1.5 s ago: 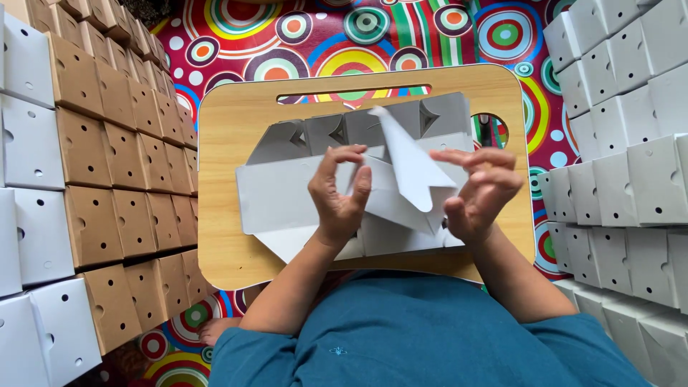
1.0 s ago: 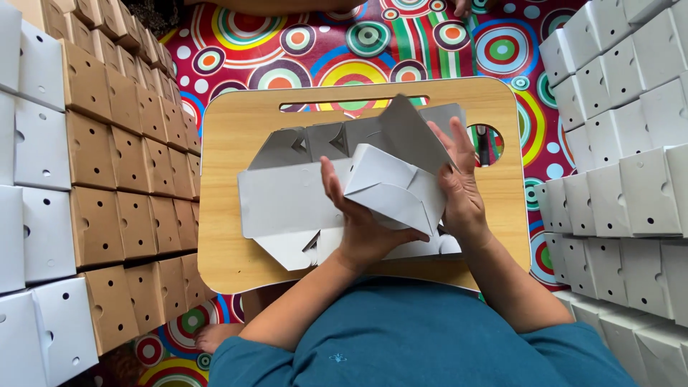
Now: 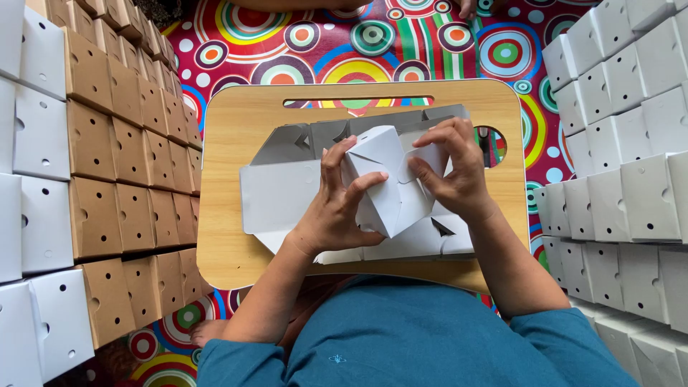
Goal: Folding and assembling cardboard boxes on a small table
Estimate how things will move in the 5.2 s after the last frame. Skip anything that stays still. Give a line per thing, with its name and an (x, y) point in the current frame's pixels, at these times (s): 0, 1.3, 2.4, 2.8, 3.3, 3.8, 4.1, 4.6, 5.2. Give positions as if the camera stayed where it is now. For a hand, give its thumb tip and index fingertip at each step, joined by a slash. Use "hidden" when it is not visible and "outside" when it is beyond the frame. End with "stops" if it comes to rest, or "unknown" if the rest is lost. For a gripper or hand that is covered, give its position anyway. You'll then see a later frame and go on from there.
white cardboard box with holes: (389, 178) (380, 164) (382, 153) (379, 150) (379, 149) (376, 140) (376, 136) (388, 135) (392, 142)
left hand: (383, 231)/(387, 175) (380, 217)/(402, 183) (384, 203)/(399, 179) (384, 200)/(397, 174) (382, 202)/(408, 181) (399, 203)/(396, 168) (385, 167)/(369, 139) (391, 166)/(369, 120) (417, 192)/(355, 117)
right hand: (410, 161)/(417, 144) (434, 159)/(432, 135) (427, 149)/(437, 144) (426, 155)/(424, 149) (434, 175)/(436, 164) (414, 165)/(428, 160) (407, 151)/(420, 133) (412, 140)/(431, 136) (394, 136)/(408, 94)

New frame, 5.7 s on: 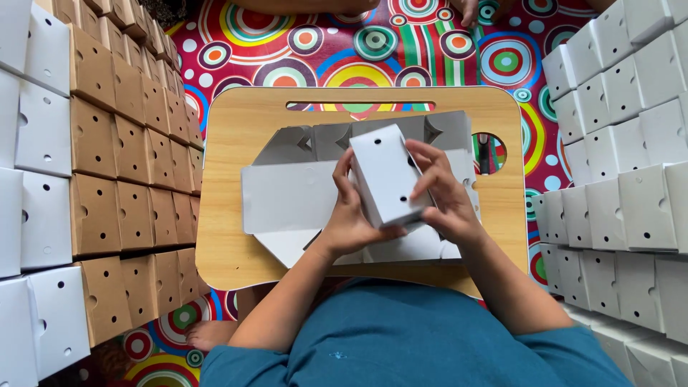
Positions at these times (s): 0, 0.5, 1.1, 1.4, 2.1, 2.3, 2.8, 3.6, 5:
white cardboard box with holes: (389, 177) (407, 202) (411, 196) (410, 197) (398, 181) (396, 178) (384, 172) stops
left hand: (408, 237)/(355, 154) (425, 256)/(374, 166) (418, 252)/(393, 193) (416, 253)/(391, 194) (410, 240)/(375, 173) (403, 229)/(369, 159) (384, 204)/(351, 140) (378, 198)/(346, 129) (377, 210)/(346, 131)
right hand: (423, 216)/(417, 191) (430, 211)/(422, 184) (437, 192)/(416, 194) (442, 203)/(419, 199) (444, 219)/(419, 175) (444, 195)/(430, 156) (430, 183)/(418, 144) (432, 170)/(413, 146) (425, 179)/(417, 152)

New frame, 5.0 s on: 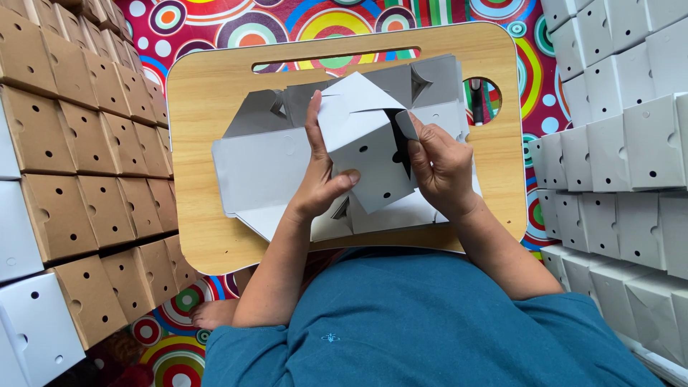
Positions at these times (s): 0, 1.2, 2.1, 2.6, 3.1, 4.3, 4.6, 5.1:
white cardboard box with holes: (365, 142) (354, 137) (342, 146) (204, 201) outside outside outside hidden
left hand: (363, 183)/(320, 95) (347, 170)/(299, 101) (365, 179)/(295, 133) (232, 298)/(175, 298) outside outside outside (280, 313)/(265, 302)
right hand: (413, 143)/(403, 112) (409, 145)/(413, 135) (359, 208)/(384, 128) (367, 206)/(378, 163) (364, 186)/(358, 168) (370, 192)/(365, 182) (396, 175)/(393, 162) (447, 145)/(449, 130)

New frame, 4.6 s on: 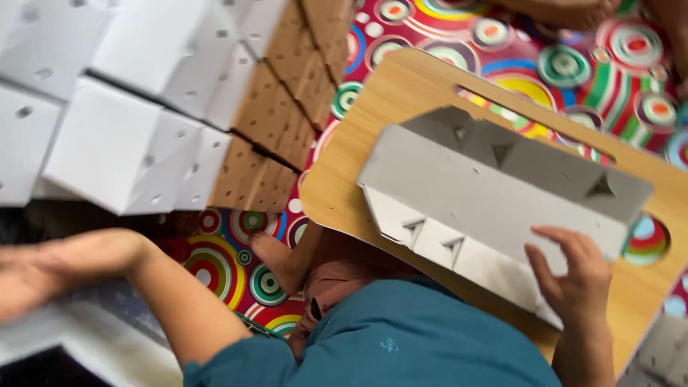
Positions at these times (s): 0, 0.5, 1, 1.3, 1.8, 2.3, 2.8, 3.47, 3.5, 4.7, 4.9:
white die-cut cardboard box blank: (500, 204) (500, 204) (500, 204) (500, 204) (500, 204) (513, 213) (510, 210) (524, 213) (525, 213) (518, 216) (538, 216)
left hand: (48, 230)/(29, 232) (326, 281)/(319, 263) (314, 284)/(327, 269) (317, 276)/(323, 274) (322, 242)/(320, 236) (542, 184)/(560, 144) (531, 188)/(525, 188) (519, 192)/(509, 194) (520, 192)/(512, 193) (542, 192)/(561, 172) (505, 292)/(550, 235)
right hand: (532, 244)/(538, 232) (596, 252)/(608, 241) (588, 244)/(599, 233) (586, 240)/(595, 231) (589, 239)/(599, 228) (598, 192)/(644, 176) (608, 200)/(638, 194) (642, 207)/(664, 198) (636, 209)/(653, 203) (564, 282)/(574, 278) (570, 276)/(584, 275)

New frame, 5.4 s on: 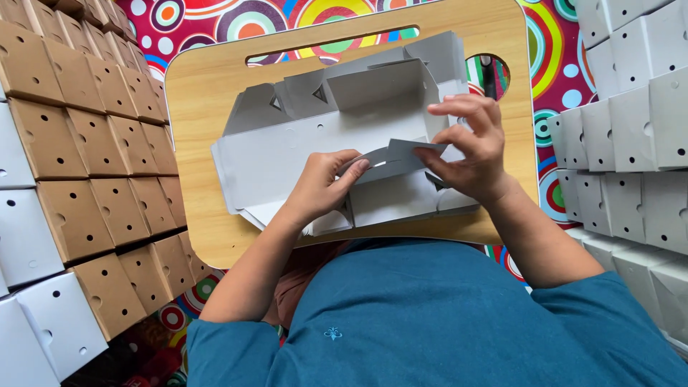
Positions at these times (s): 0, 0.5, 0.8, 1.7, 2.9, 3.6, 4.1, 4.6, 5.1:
white die-cut cardboard box blank: (344, 145) (343, 141) (325, 139) (329, 119) (370, 143) (372, 134) (339, 134) (327, 133) (323, 131)
left hand: (363, 163)/(367, 172) (372, 213)/(361, 152) (283, 197)/(285, 195) (339, 148)/(339, 156) (357, 214)/(287, 161) (373, 208)/(352, 126) (373, 202)/(351, 122) (338, 207)/(323, 141) (316, 184)/(295, 144)
right hand: (412, 146)/(435, 145) (403, 162)/(407, 159) (410, 149)/(412, 147) (388, 148)/(389, 150) (410, 212)/(466, 86) (443, 152)/(436, 104) (377, 168)/(377, 142) (354, 165)/(350, 135) (359, 166)/(362, 123)

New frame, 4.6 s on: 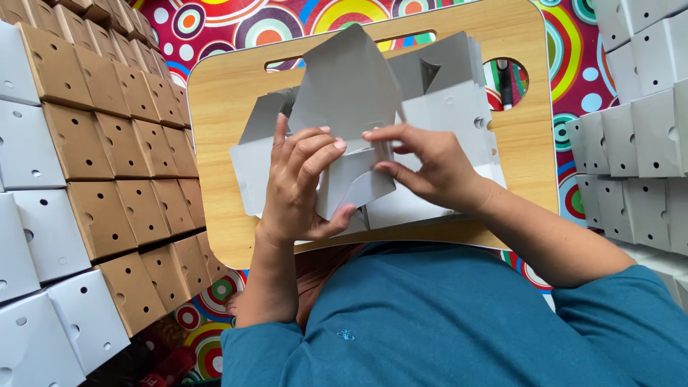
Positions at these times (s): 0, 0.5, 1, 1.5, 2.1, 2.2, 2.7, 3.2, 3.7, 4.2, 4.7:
white die-cut cardboard box blank: (346, 134) (341, 133) (348, 131) (355, 139) (339, 128) (343, 132) (362, 140) (346, 133) (358, 125) stops
left hand: (358, 207)/(345, 142) (336, 184)/(317, 144) (351, 173)/(284, 151) (386, 191)/(323, 161) (324, 164)/(254, 122) (326, 167)/(264, 114) (368, 167)/(299, 104) (337, 144)/(267, 99) (369, 170)/(294, 110) (370, 170)/(296, 105) (371, 176)/(294, 124)
right hand: (374, 166)/(370, 136) (378, 167)/(382, 124) (385, 163)/(382, 128) (388, 161)/(389, 147) (437, 208)/(438, 195) (439, 187)/(467, 129) (386, 161)/(404, 123) (412, 155)/(420, 149) (381, 152)/(398, 132) (388, 144)/(407, 131) (388, 142)/(407, 139)

